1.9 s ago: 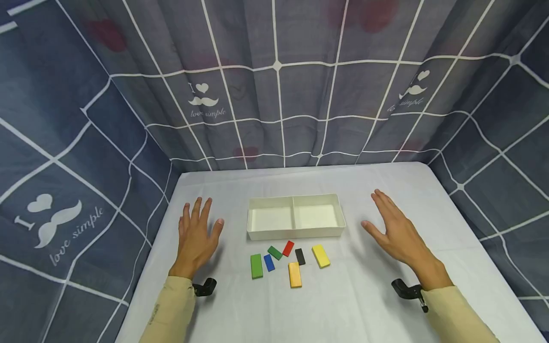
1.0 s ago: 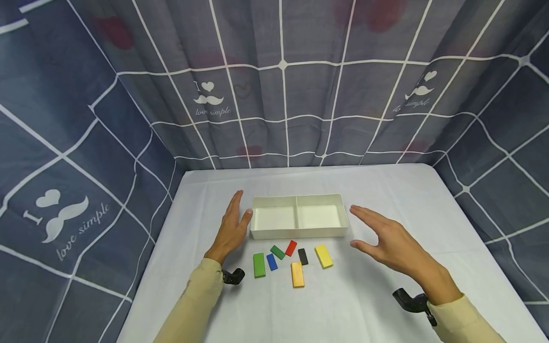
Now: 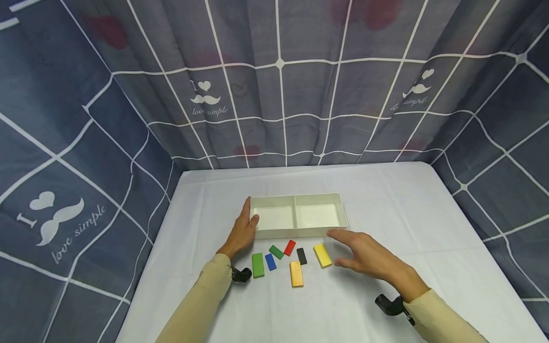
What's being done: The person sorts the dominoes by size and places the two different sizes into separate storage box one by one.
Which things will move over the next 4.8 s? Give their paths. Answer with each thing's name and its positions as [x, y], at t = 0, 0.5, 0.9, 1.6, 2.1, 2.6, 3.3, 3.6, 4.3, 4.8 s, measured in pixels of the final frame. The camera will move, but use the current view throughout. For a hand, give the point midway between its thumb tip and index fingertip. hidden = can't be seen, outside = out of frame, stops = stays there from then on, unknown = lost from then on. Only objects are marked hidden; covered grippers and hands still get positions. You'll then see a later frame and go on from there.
large yellow domino: [323, 255] [323, 255] [322, 256] [322, 256] [323, 255] [325, 247] [325, 226] [320, 219] [309, 211] [305, 213]
right hand: [331, 250] [325, 255] [321, 257] [321, 259] [323, 258] [325, 252] [327, 231] [321, 224] [308, 215] [304, 217]

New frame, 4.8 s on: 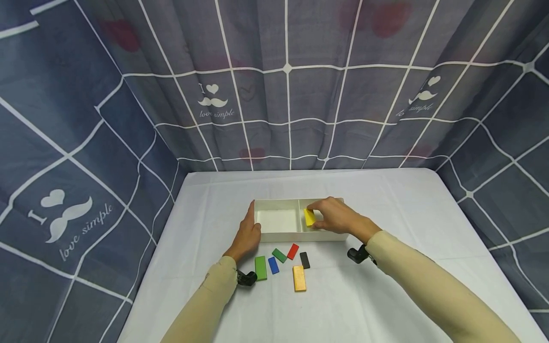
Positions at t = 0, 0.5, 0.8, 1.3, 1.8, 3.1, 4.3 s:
right hand: [308, 221] [304, 225] [303, 226] [303, 225] [304, 224] [307, 245] [300, 285]

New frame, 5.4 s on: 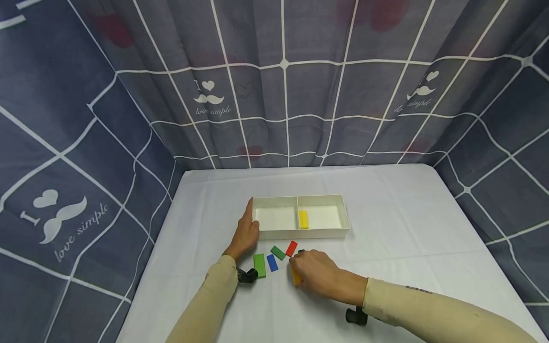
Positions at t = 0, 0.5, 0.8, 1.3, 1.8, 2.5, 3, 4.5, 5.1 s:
large orange domino: [296, 272] [296, 243] [307, 215] [319, 199] [320, 204] [314, 212] [312, 218] hidden [311, 218]
right hand: [297, 279] [296, 252] [307, 223] [322, 208] [320, 211] [313, 219] [311, 222] [296, 219] [274, 249]

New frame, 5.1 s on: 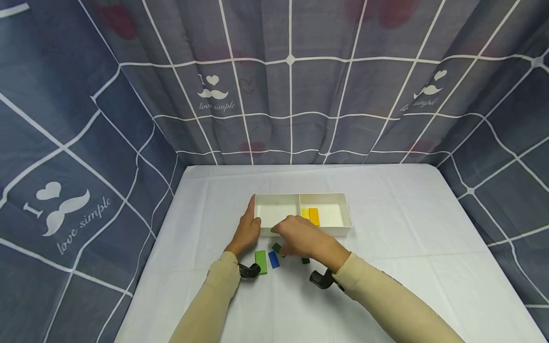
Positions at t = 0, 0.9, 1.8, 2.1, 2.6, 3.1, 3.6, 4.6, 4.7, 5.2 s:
large light green domino: [261, 262] [260, 263] [260, 261] [261, 261] [266, 259] [277, 239] [291, 221] [323, 210] [323, 210] [324, 216]
right hand: [276, 246] [265, 271] [263, 269] [265, 270] [270, 266] [282, 247] [294, 231] [325, 217] [325, 217] [326, 221]

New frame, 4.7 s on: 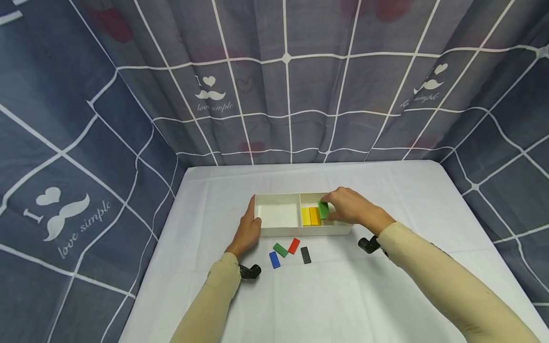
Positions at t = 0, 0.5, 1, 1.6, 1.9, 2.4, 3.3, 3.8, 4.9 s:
right hand: [325, 216] [327, 220] [325, 221] [324, 220] [321, 209] [331, 182] [340, 187] [336, 189] [337, 191]

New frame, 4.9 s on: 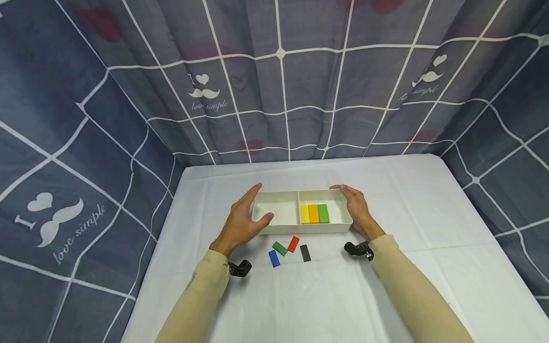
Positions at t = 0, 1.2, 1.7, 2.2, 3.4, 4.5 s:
small black domino: [305, 252] [305, 252] [305, 252] [306, 253] [308, 254] [297, 228]
left hand: [264, 200] [304, 249] [301, 258] [300, 263] [303, 261] [295, 234]

